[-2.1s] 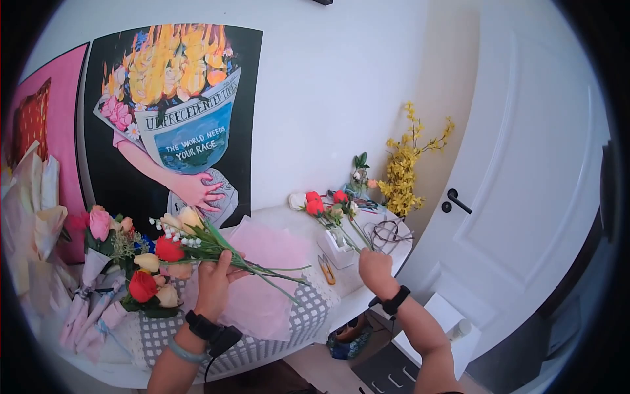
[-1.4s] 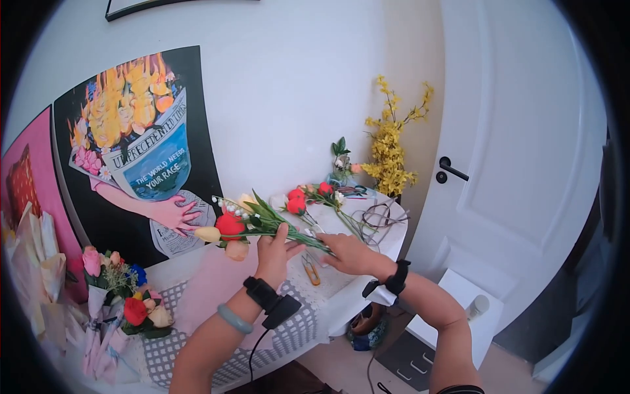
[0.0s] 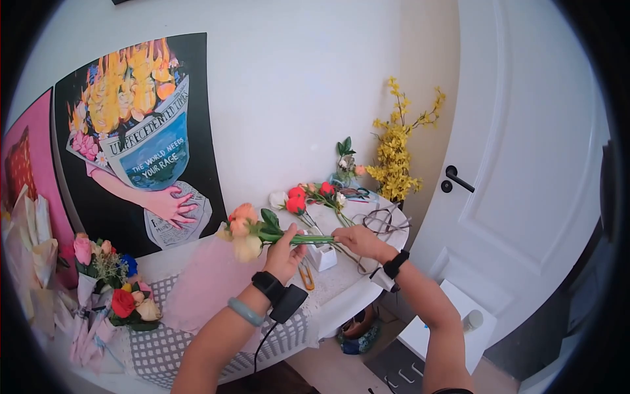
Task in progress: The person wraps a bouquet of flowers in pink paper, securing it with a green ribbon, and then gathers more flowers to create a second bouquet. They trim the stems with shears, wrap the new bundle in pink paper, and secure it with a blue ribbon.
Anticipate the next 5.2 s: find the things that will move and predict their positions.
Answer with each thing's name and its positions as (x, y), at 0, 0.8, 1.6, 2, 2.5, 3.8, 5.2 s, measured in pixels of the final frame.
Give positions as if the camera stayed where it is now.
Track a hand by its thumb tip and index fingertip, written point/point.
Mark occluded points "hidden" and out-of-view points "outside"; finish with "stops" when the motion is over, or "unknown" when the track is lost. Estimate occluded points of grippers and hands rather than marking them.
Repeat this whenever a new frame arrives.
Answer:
bouquet of peach, cream and red flowers: (264, 234) (241, 231) (169, 261) (179, 253) (186, 248) (191, 265) (182, 274)
pink wrapping paper sheet: (212, 284) (212, 284) (212, 284) (197, 299) (193, 296) (207, 286) (237, 265)
left hand: (295, 227)/(295, 229) (277, 234)/(277, 232) (238, 336)/(231, 320) (239, 324)/(241, 318) (236, 312)/(237, 308) (248, 316)/(251, 308) (224, 298)/(225, 294)
right hand: (338, 240)/(336, 239) (330, 246)/(326, 241) (259, 273)/(256, 270) (258, 275)/(257, 270) (264, 273)/(263, 270) (262, 287)/(263, 287) (252, 286)/(252, 286)

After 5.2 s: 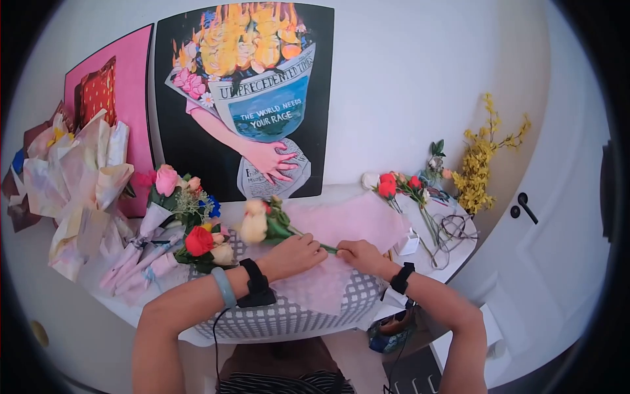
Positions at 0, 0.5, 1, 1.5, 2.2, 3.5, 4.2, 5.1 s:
bouquet of peach, cream and red flowers: (274, 227) (263, 232) (264, 231) (263, 233) (265, 225) (268, 221) (265, 216) (269, 209)
pink wrapping paper sheet: (340, 229) (343, 231) (342, 225) (337, 222) (333, 220) (321, 217) (330, 217) (324, 216)
left hand: (311, 258)/(314, 254) (316, 250)/(313, 246) (316, 254)/(309, 247) (310, 259)/(317, 245) (310, 243)/(319, 242) (316, 239)/(320, 233) (312, 238)/(316, 236) (312, 232)/(316, 224)
right hand: (340, 253)/(338, 253) (339, 256)/(338, 255) (338, 254)/(332, 247) (322, 244)/(330, 248) (329, 255)/(329, 245) (328, 241)/(325, 237) (326, 247)/(323, 240) (332, 235)/(328, 231)

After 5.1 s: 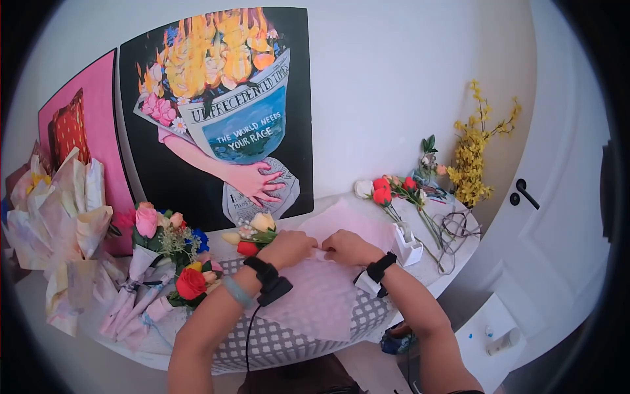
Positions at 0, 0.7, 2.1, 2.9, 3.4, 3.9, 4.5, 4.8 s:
bouquet of peach, cream and red flowers: (260, 236) (254, 240) (259, 239) (257, 247) (260, 239) (258, 236) (261, 233) (263, 224)
pink wrapping paper sheet: (320, 236) (319, 239) (321, 245) (321, 250) (323, 249) (329, 252) (324, 249) (328, 246)
left hand: (309, 255)/(313, 246) (318, 260)/(324, 252) (315, 264)/(319, 259) (315, 265)/(321, 258) (317, 252)/(317, 247) (317, 259)/(323, 254) (320, 251)/(320, 240) (316, 252)/(321, 245)
right hand: (330, 256)/(326, 252) (331, 262)/(329, 260) (334, 256)/(333, 253) (335, 259)/(332, 253) (337, 254)/(336, 249) (340, 254)/(338, 251) (339, 256)/(338, 252) (339, 248)/(337, 245)

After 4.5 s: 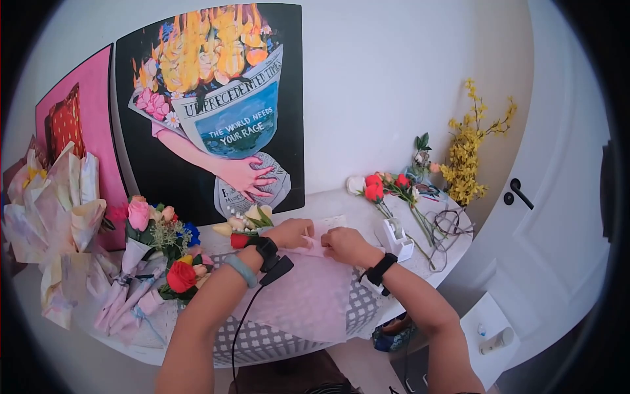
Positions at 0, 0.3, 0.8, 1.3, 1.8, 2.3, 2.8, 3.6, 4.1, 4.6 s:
bouquet of peach, cream and red flowers: (251, 228) (253, 218) (257, 214) (258, 213) (256, 154) (242, 146) (216, 189) (201, 196) (204, 214) (195, 212)
pink wrapping paper sheet: (314, 244) (318, 242) (317, 236) (323, 231) (328, 200) (294, 221) (272, 231) (279, 237) (271, 232) (278, 239)
left hand: (310, 246)/(311, 236) (306, 247)/(311, 240) (306, 238)/(313, 230) (317, 231)/(321, 230) (317, 195)/(330, 183) (287, 216)/(289, 205) (275, 231)/(277, 225) (278, 236)/(281, 225) (272, 229)/(272, 229) (277, 236)/(281, 222)
right hand: (329, 252)/(328, 248) (329, 243)/(327, 240) (330, 241)/(332, 239) (331, 239)/(331, 231) (336, 212)/(343, 210) (307, 232)/(297, 233) (291, 249)/(295, 229) (299, 246)/(291, 255) (291, 248)/(297, 235) (299, 248)/(295, 259)

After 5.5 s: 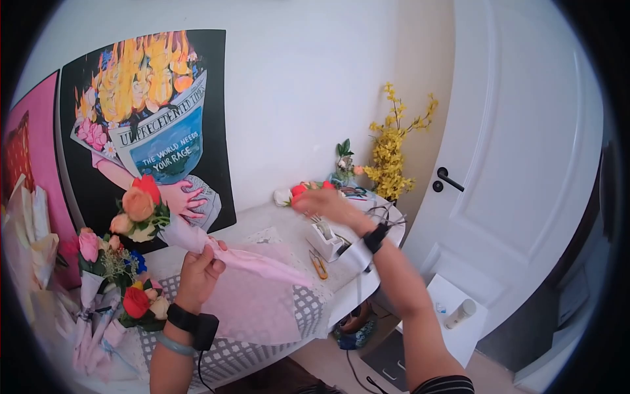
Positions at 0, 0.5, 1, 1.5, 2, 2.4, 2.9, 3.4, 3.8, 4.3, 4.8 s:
bouquet of peach, cream and red flowers: (148, 215) (159, 208) (166, 207) (163, 215) (167, 220) (168, 219) (167, 219) (178, 218) (190, 237) (163, 230) (153, 236)
pink wrapping paper sheet: (231, 256) (236, 257) (235, 259) (222, 253) (225, 256) (228, 256) (228, 258) (233, 260) (240, 266) (225, 253) (217, 250)
thin gray-green ribbon: (384, 216) (375, 224) (373, 219) (260, 202) (219, 227) (223, 241) (218, 245) (230, 269) (235, 277) (223, 273) (216, 264)
left hand: (208, 244)/(213, 240) (212, 246)/(216, 242) (217, 249)/(224, 247) (210, 245)/(214, 242) (215, 248)/(220, 247) (217, 249)/(221, 251) (219, 250)/(221, 253) (226, 255)/(229, 253) (232, 266)/(227, 256) (211, 249)/(211, 252) (205, 247)/(207, 250)
right hand: (301, 203)/(297, 206) (375, 241)/(379, 241) (376, 185)/(377, 190) (262, 142)/(258, 150) (224, 192)/(222, 196) (230, 216)/(231, 216) (229, 231)/(224, 231) (228, 252)/(222, 256) (238, 264)/(236, 268) (237, 283)/(238, 275) (226, 271)/(221, 258)

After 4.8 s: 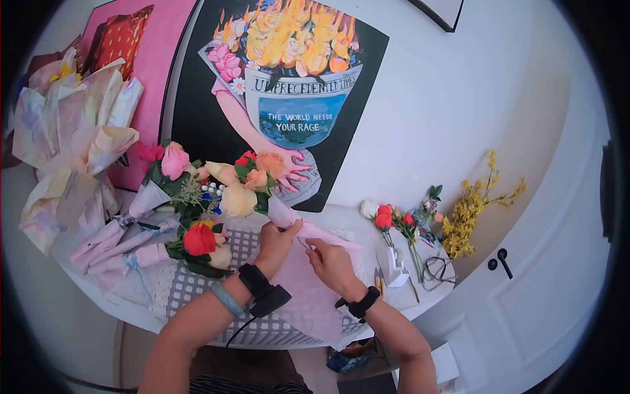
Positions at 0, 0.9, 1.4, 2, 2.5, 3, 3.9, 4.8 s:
bouquet of peach, cream and red flowers: (251, 187) (269, 197) (284, 197) (246, 184) (263, 188) (286, 193) (246, 183) (281, 185)
pink wrapping paper sheet: (309, 230) (322, 239) (324, 245) (309, 233) (312, 236) (326, 256) (317, 232) (329, 256)
thin gray-green ribbon: (305, 243) (328, 222) (322, 237) (301, 235) (323, 236) (321, 251) (307, 234) (326, 253)
left hand: (300, 223)/(298, 226) (317, 236)/(313, 235) (319, 238)/(314, 240) (298, 221)/(297, 226) (304, 225)/(302, 230) (319, 244)/(318, 244) (300, 220)/(302, 222) (322, 247)/(329, 246)
right hand: (308, 254)/(309, 239) (336, 216)/(338, 217) (321, 235)/(320, 226) (305, 272)/(299, 257) (341, 228)/(342, 226) (315, 246)/(316, 248) (305, 259)/(301, 250) (320, 262)/(316, 263)

